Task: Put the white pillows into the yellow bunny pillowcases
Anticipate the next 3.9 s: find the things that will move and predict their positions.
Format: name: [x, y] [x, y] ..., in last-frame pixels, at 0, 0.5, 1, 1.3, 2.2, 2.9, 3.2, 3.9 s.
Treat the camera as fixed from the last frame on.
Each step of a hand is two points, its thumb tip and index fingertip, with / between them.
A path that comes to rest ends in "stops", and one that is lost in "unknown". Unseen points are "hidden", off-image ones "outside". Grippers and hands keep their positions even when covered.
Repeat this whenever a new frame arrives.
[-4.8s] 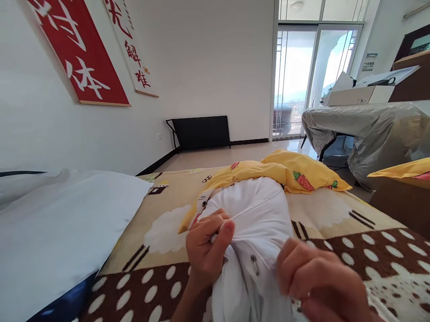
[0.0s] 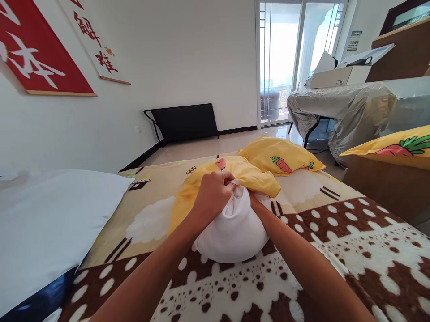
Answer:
white pillow: [232, 228] [227, 230] [241, 215] [234, 207] [253, 163] [268, 163] [275, 143] [237, 146]
yellow bunny pillowcase: [218, 179] [219, 179] [220, 178] [213, 171] [222, 98] [250, 120] [242, 130] [227, 143]
left hand: [234, 183]/[237, 188] [251, 205]/[252, 210] [246, 180]/[244, 178] [239, 170]/[236, 171] [250, 13]/[247, 44] [184, 141]/[192, 129] [187, 149]/[205, 137] [161, 153]/[174, 123]

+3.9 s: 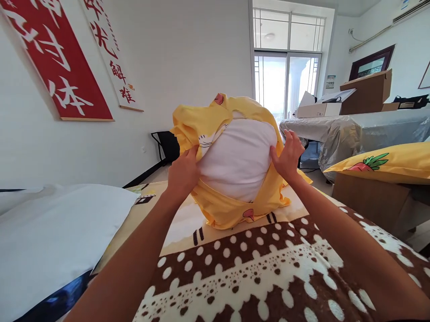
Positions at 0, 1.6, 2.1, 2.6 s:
white pillow: [239, 161] [201, 169] [167, 176] [207, 255]
yellow bunny pillowcase: [232, 159] [169, 170] [143, 160] [194, 215]
left hand: [190, 165]/[198, 146] [234, 163]/[236, 145] unknown
right hand: [273, 146]/[283, 131] [249, 143]/[240, 145] [224, 132]/[203, 150] [210, 208]/[214, 216]

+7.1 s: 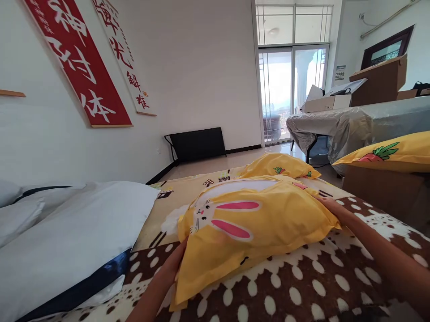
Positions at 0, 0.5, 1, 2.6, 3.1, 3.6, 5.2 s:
white pillow: [245, 188] [246, 191] [246, 195] [243, 201] [230, 189] [221, 154] [266, 231]
yellow bunny pillowcase: [249, 224] [254, 231] [261, 239] [257, 240] [255, 224] [225, 160] [223, 209]

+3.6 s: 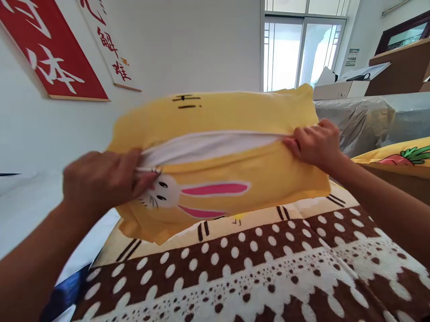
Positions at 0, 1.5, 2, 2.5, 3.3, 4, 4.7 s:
white pillow: [212, 148] [270, 259] [273, 278] [227, 262] [253, 269] [239, 229] [222, 224]
yellow bunny pillowcase: [218, 157] [213, 222] [218, 229] [207, 207] [206, 220] [233, 199] [226, 204]
right hand: [282, 144]/[298, 145] [347, 149]/[329, 136] [293, 150]/[295, 152] [329, 126]/[336, 132] [237, 138]/[247, 151] [250, 148]/[251, 156] [227, 203]/[221, 197]

